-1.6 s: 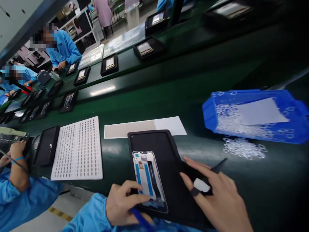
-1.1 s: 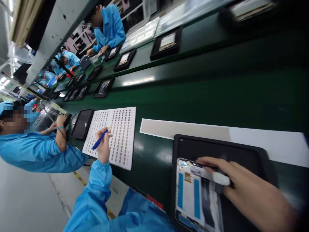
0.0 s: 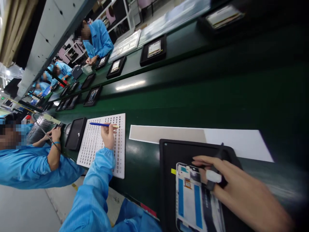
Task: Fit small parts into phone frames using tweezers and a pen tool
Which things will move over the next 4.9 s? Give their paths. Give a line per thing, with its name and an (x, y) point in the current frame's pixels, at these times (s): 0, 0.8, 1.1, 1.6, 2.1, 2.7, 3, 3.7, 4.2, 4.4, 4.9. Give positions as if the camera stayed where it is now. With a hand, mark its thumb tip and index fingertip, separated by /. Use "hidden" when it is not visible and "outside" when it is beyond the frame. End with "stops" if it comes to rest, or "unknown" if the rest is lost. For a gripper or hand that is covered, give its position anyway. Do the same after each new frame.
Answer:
blue pen tool: (103, 125) (167, 167) (161, 147) (163, 146) (175, 152) (190, 162) (218, 190) (203, 195) (198, 171) (194, 158) (211, 146)
black tweezers: (216, 168) (242, 184) (254, 187) hidden outside (244, 177) (245, 178) (243, 178) (297, 174) (259, 137) (261, 127)
black tray with phone frame: (202, 193) (199, 202) stops
left hand: (112, 123)/(109, 125) (190, 166)/(189, 164) (187, 154)/(175, 150) (186, 152)/(171, 148) (196, 161)/(192, 159) (207, 168)/(206, 166) (211, 177)/(220, 178) (186, 173)/(198, 171) (185, 158)/(189, 148) (188, 150)/(182, 145) (209, 146)/(206, 135)
right hand: (203, 170)/(194, 162) (203, 162)/(209, 157) (208, 165)/(216, 160) outside outside (240, 183)/(216, 166) (240, 182)/(217, 168) (224, 174)/(213, 166) (254, 148)/(236, 139) (245, 129)/(227, 120) (235, 121)/(232, 124)

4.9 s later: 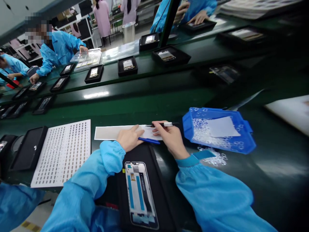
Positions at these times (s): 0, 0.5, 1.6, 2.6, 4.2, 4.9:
blue pen tool: (146, 140) (146, 139) (139, 153) (142, 155) (105, 192) (113, 95)
black tweezers: (162, 125) (155, 123) (163, 166) (161, 166) (181, 169) (150, 150)
black tray with phone frame: (143, 188) (143, 188) (143, 188) (143, 188) (137, 178) (105, 91)
left hand: (144, 140)/(143, 133) (144, 139)/(143, 132) (136, 159)/(135, 162) (137, 161)/(136, 162) (115, 188)/(108, 166) (115, 98)/(112, 95)
right hand: (153, 122)/(153, 124) (147, 121)/(151, 124) (148, 159)/(153, 167) (148, 160)/(152, 167) (173, 159)/(162, 153) (144, 150)/(138, 149)

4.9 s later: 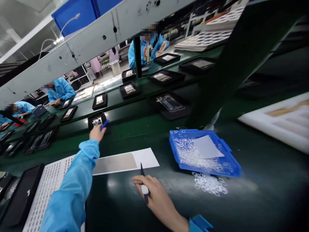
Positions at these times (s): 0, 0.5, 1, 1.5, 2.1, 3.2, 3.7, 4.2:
blue pen tool: (104, 126) (173, 116) (139, 125) outside (38, 229) (67, 177) (101, 196) (108, 199)
black tweezers: (144, 183) (146, 192) (148, 182) (165, 184) (145, 185) (146, 182) (142, 190) (146, 189)
black tray with phone frame: (97, 122) (92, 128) stops
black tray with phone frame: (170, 104) (169, 105) (148, 116) (133, 220) outside outside stops
left hand: (106, 129)/(103, 125) (171, 123)/(168, 119) (140, 130)/(139, 127) outside (42, 216)/(63, 226) (77, 174)/(75, 173) (117, 194)/(114, 191) (123, 194)/(120, 192)
right hand: (138, 184)/(133, 183) (146, 185)/(137, 185) (141, 183)/(136, 182) (153, 174)/(155, 168) (137, 188)/(136, 186) (132, 184)/(132, 177) (125, 193)/(130, 185) (130, 192)/(134, 183)

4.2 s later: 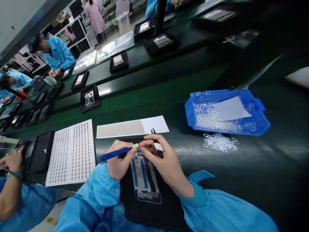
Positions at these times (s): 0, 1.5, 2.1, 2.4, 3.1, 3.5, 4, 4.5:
blue pen tool: (119, 152) (128, 142) (137, 145) (146, 151) (136, 143) (143, 160) (147, 164) (138, 134)
black tweezers: (157, 144) (164, 139) (157, 143) (158, 143) (157, 143) (156, 145) (160, 144) (169, 125)
left hand: (133, 148)/(131, 147) (138, 144)/(138, 144) (142, 146)/(142, 145) (144, 148)/(144, 146) (141, 145)/(140, 145) (134, 156)/(138, 154) (135, 157)/(141, 153) (132, 130)/(135, 129)
right hand: (141, 147)/(145, 140) (154, 142)/(151, 139) (155, 147)/(146, 142) (155, 147)/(146, 143) (151, 146)/(146, 144) (152, 151)/(143, 145) (153, 143)/(147, 140) (158, 123)/(157, 125)

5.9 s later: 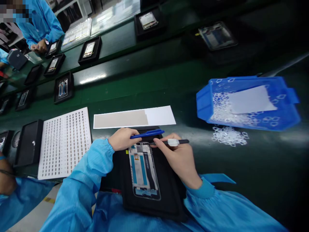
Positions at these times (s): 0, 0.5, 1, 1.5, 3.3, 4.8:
black tweezers: (170, 142) (168, 142) (169, 143) (168, 146) (157, 136) (175, 129)
right hand: (154, 138)/(159, 144) (154, 139)/(158, 145) (154, 139)/(158, 145) (152, 141)/(159, 148) (151, 134)/(146, 136) (172, 121)/(166, 110)

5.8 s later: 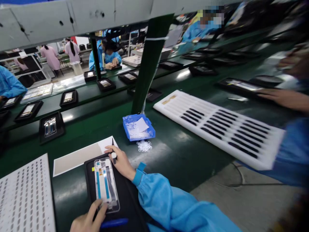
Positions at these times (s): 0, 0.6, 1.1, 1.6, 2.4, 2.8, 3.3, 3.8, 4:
blue pen tool: hidden outside outside (17, 179) (71, 181) (74, 170) (81, 169) (98, 165) (101, 165)
black tweezers: (113, 152) (116, 158) (114, 162) (115, 163) (104, 161) (108, 159) (143, 128) (118, 159) (118, 159)
black tray with phone frame: (109, 192) (114, 200) (113, 193) (116, 191) (117, 202) stops
right hand: (111, 154)/(105, 149) (109, 156)/(107, 151) (107, 168)/(106, 163) (110, 171)/(106, 164) (93, 170)/(94, 162) (98, 165)/(99, 160) (141, 133)/(137, 129) (113, 164)/(110, 161) (113, 164)/(110, 161)

